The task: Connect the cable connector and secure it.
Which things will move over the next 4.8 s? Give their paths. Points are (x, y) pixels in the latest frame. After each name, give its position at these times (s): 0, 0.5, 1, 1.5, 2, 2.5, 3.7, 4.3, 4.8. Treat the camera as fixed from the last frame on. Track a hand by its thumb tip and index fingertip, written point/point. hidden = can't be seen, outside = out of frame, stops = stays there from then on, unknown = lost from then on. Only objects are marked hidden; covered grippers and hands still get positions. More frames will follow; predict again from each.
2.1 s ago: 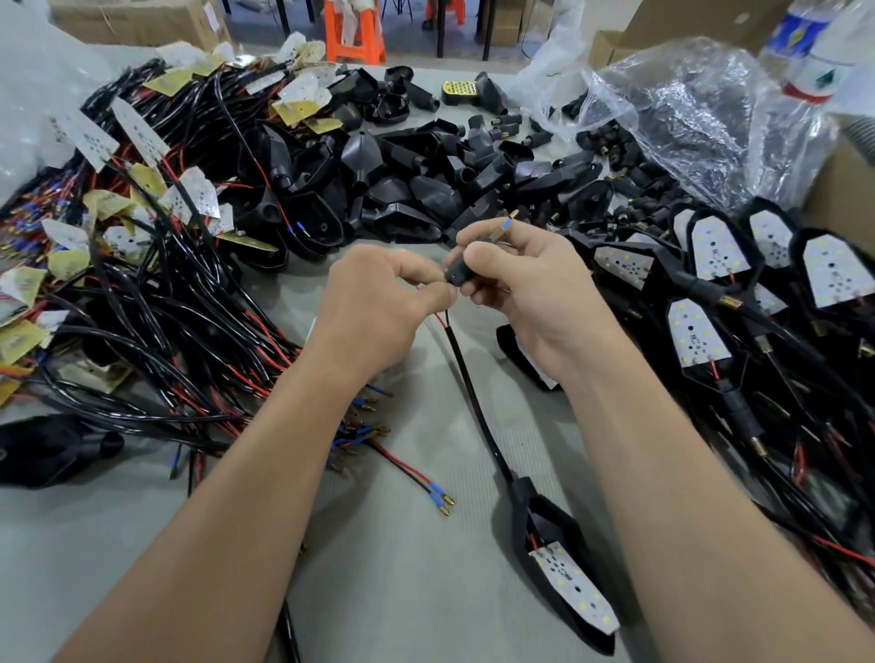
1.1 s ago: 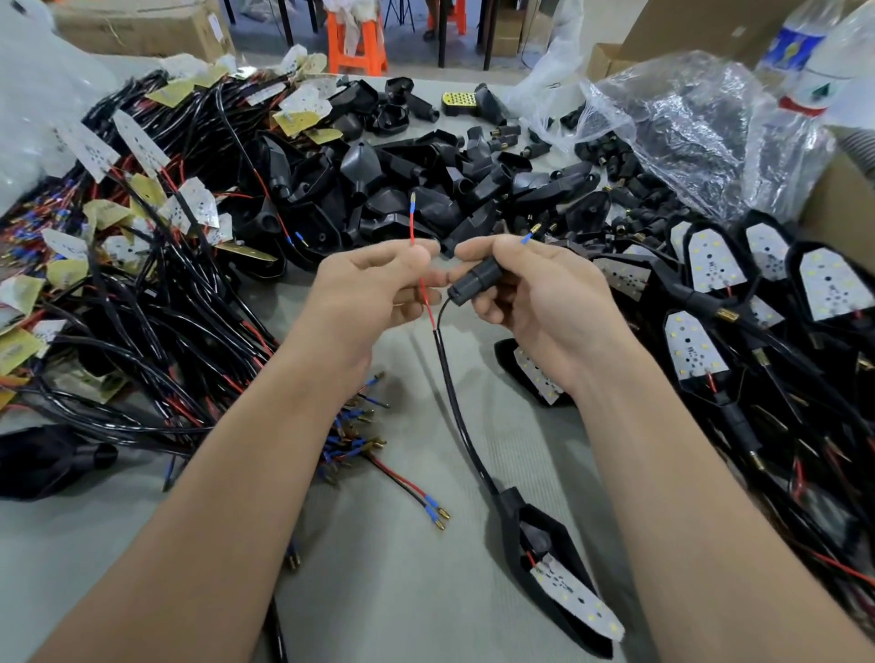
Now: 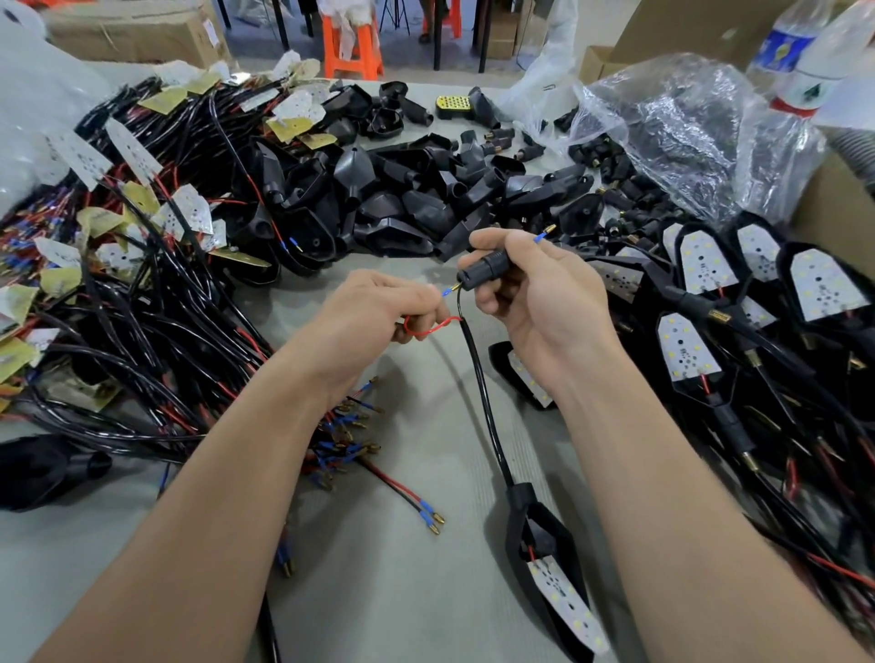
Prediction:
black mirror housing with LED board and cable: (551, 574) (557, 581) (556, 580) (565, 586) (568, 587) (555, 571) (551, 580) (534, 621) (389, 505)
black cylindrical connector stem: (483, 269) (482, 274) (477, 270) (486, 265) (460, 276) (462, 267) (459, 277) (498, 319) (474, 308)
left hand: (435, 295)/(420, 338) (427, 285)/(426, 336) (432, 281)/(436, 325) (421, 283)/(437, 291) (418, 282)/(425, 259) (406, 267)/(418, 290) (448, 298)/(455, 301) (495, 344)/(468, 375) (454, 325)/(444, 359)
right hand: (507, 246)/(474, 248) (502, 247)/(472, 254) (497, 243)/(471, 251) (509, 240)/(482, 241) (484, 242)/(476, 234) (480, 241)/(470, 248) (486, 233)/(435, 261) (545, 212)/(508, 271) (617, 208)/(584, 228)

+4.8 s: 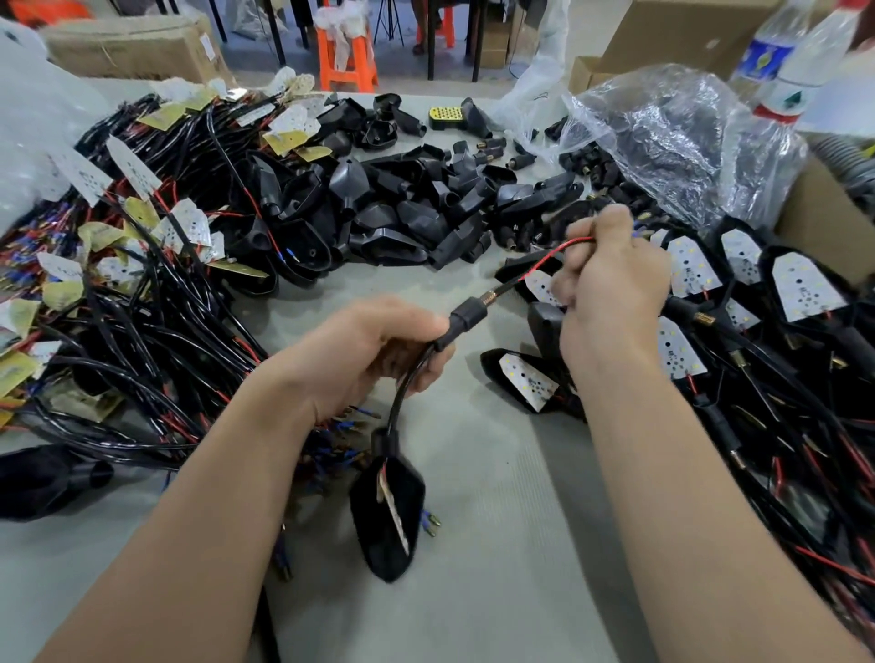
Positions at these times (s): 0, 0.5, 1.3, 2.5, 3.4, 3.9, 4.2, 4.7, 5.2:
black mirror housing with LED board and cable: (387, 509) (405, 429) (410, 332) (383, 298) (389, 296) (400, 298) (400, 295) (395, 287) (419, 284)
black cylindrical connector stem: (466, 316) (447, 298) (468, 282) (450, 292) (466, 288) (460, 293) (461, 290) (448, 272) (480, 254)
left hand: (447, 332)/(438, 366) (440, 313)/(457, 345) (428, 331)/(454, 325) (400, 306)/(420, 301) (403, 296)/(425, 280) (410, 301)/(438, 281) (421, 306)/(449, 281) (417, 308)/(429, 271) (418, 279)/(413, 260)
right hand: (604, 216)/(572, 236) (456, 264)/(440, 296) (482, 246)/(473, 282) (463, 267)/(457, 296) (474, 238)/(469, 316) (473, 238)/(452, 310) (467, 229)/(465, 313) (457, 265)/(457, 287) (486, 243)/(482, 276)

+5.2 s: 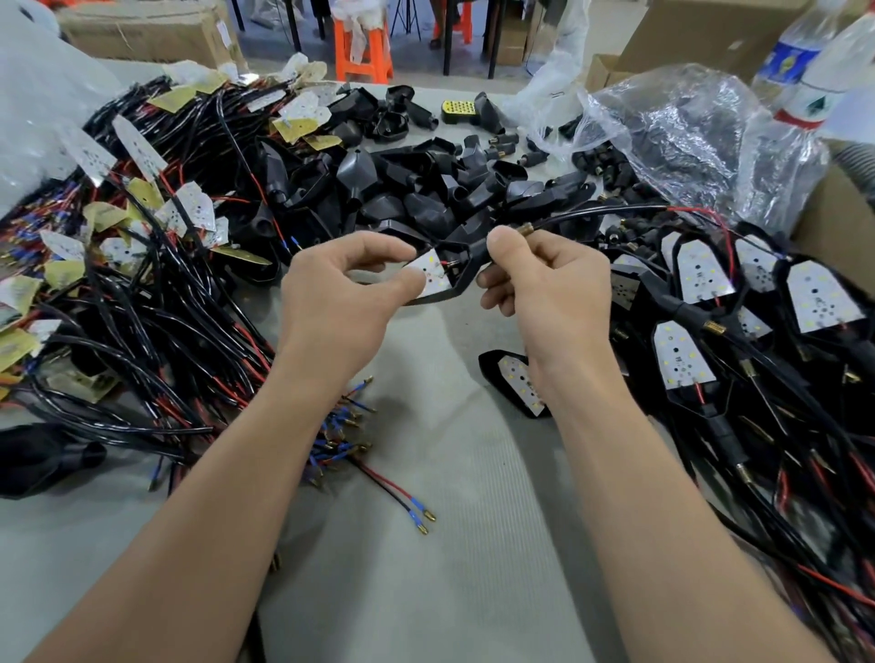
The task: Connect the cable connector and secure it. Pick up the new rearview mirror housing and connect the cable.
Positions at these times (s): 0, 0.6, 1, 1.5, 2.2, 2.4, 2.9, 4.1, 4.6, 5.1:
black mirror housing with LED board and cable: (421, 276) (412, 272) (413, 272) (419, 276) (401, 269) (384, 265) (554, 193) (558, 278) stops
black cylindrical connector stem: (485, 249) (473, 255) (472, 259) (474, 254) (464, 240) (449, 243) (616, 201) (599, 322) stops
black cable with LED board and red leads: hidden hidden hidden hidden hidden hidden hidden hidden (416, 289) (532, 241)
left hand: (421, 272)/(416, 252) (406, 265)/(408, 256) (399, 271)/(399, 256) (414, 276)/(405, 272) (393, 259)/(399, 268) (374, 249)/(375, 264) (392, 256)/(415, 260) (239, 269)/(232, 209) (397, 267)/(442, 189) (401, 276)/(419, 275)
right hand: (492, 237)/(486, 271) (485, 253)/(471, 263) (484, 255)/(474, 266) (483, 253)/(475, 259) (475, 243)/(493, 266) (452, 269)/(458, 214) (663, 217)/(647, 205) (344, 348)/(350, 328) (381, 308)/(364, 305) (478, 267)/(485, 244)

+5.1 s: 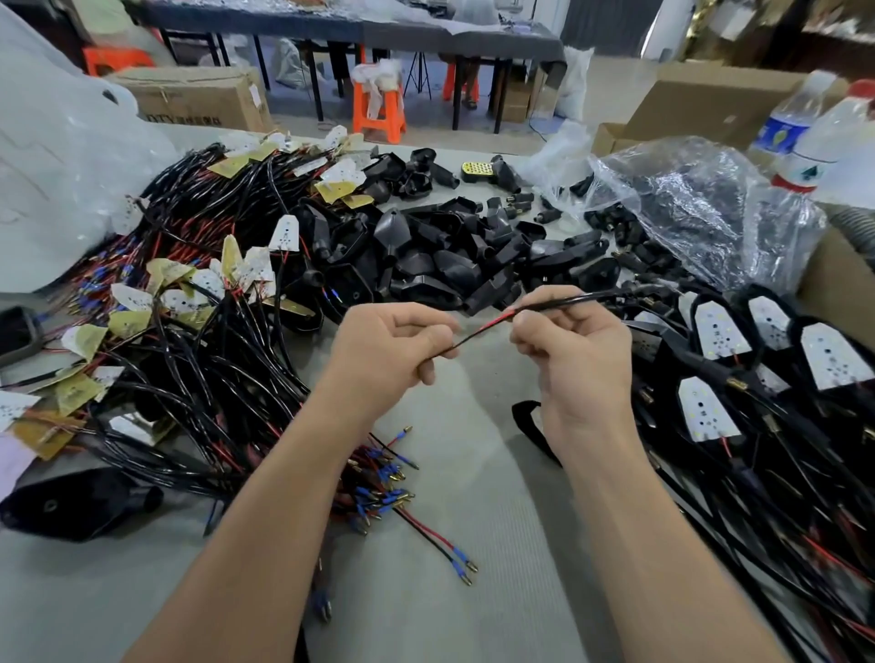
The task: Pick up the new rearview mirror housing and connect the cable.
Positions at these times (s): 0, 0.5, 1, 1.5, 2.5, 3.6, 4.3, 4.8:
black cable with LED board and red leads: (563, 302) (530, 311) (547, 303) (554, 298) (545, 310) (547, 305) (517, 293) (526, 304)
black mirror housing shell: hidden hidden hidden (422, 374) (424, 393) (424, 393) (435, 372) (433, 343)
left hand: (440, 329)/(458, 330) (385, 331)/(412, 312) (370, 329)/(351, 288) (405, 370)/(435, 354) (432, 354)/(436, 336) (455, 346)/(451, 339) (444, 354)/(438, 339) (446, 321)/(448, 288)
right hand: (514, 325)/(522, 305) (506, 331)/(493, 325) (526, 314)/(515, 315) (529, 312)/(522, 319) (514, 306)/(509, 307) (478, 322)/(466, 328) (447, 349)/(458, 346) (441, 350)/(468, 371)

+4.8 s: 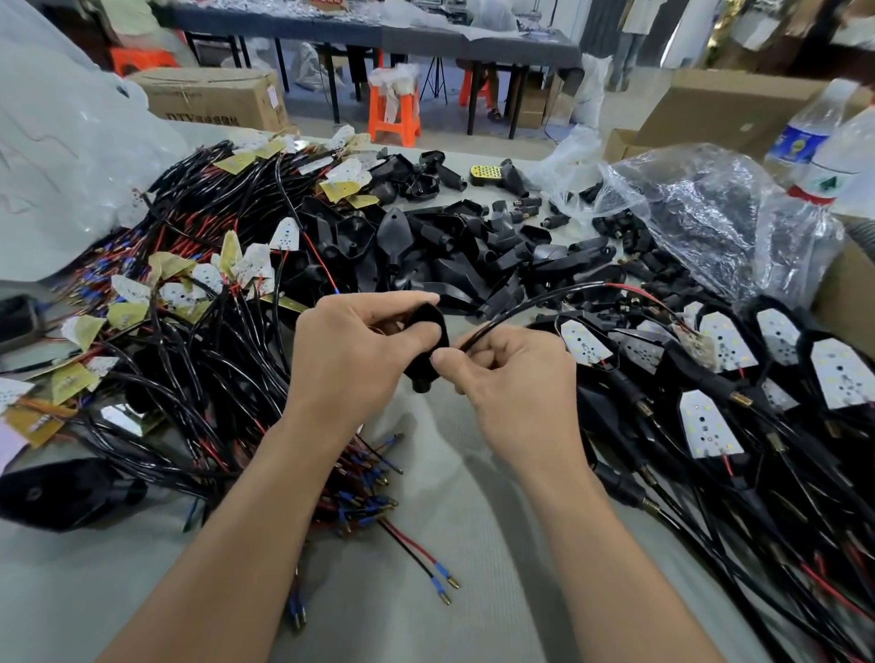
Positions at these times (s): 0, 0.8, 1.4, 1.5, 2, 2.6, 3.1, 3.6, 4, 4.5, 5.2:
black cable with LED board and red leads: (520, 308) (501, 327) (461, 283) (439, 261) (452, 309) (421, 402) (412, 381) (422, 379) (447, 364) (468, 384) (486, 318)
black mirror housing shell: (424, 344) (415, 344) (401, 317) (400, 316) (286, 291) (382, 323) (390, 325) (375, 333) (393, 326) (322, 298) (304, 321)
left hand: (437, 323)/(440, 288) (414, 284)/(424, 285) (391, 275)/(405, 290) (388, 278)/(402, 294) (263, 275)/(274, 281) (358, 279)/(379, 290) (379, 261)/(411, 272) (338, 284)/(365, 276) (373, 299)/(384, 279) (309, 287)/(318, 268) (428, 294)/(413, 341)
right hand: (432, 352)/(458, 374) (435, 347)/(459, 390) (419, 336)/(413, 309) (410, 330)/(402, 289) (537, 321)/(527, 318) (416, 370)/(398, 361) (402, 377)/(397, 397) (414, 375)/(415, 395) (439, 354)/(421, 358) (560, 363)/(509, 359) (527, 324)/(506, 328)

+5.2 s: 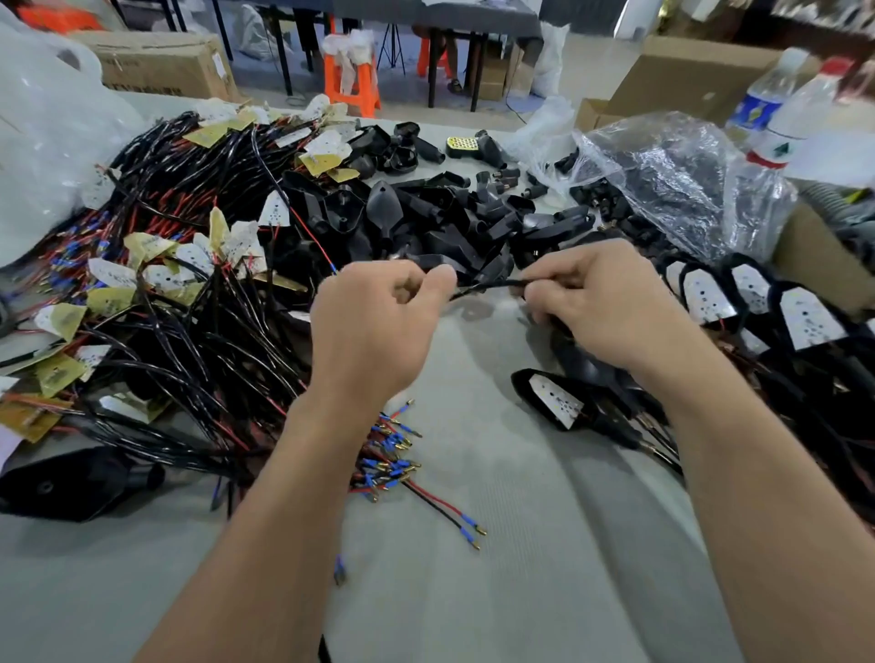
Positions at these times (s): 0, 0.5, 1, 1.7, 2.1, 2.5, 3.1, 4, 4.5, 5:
black cable with LED board and red leads: (495, 284) (460, 298) (482, 267) (483, 282) (532, 288) (533, 366) (561, 423) (530, 397) (535, 376) (535, 376)
black mirror housing shell: (309, 297) (298, 317) (343, 299) (364, 297) (419, 291) (442, 351) (441, 444) stops
left hand: (440, 262)/(423, 310) (441, 278)/(462, 292) (412, 265)/(426, 267) (406, 272)/(427, 282) (430, 280)/(460, 303) (440, 288)/(414, 286) (477, 350)/(500, 356) (437, 282)/(462, 302) (463, 343)/(465, 360) (461, 339)/(474, 342)
right hand: (532, 288)/(514, 292) (500, 333)/(485, 315) (671, 233)/(677, 227) (487, 306)/(485, 269) (601, 274)/(600, 251) (576, 267)/(549, 248) (531, 291)/(511, 308) (542, 263)/(522, 267) (511, 271)/(499, 268) (545, 239)/(505, 189)

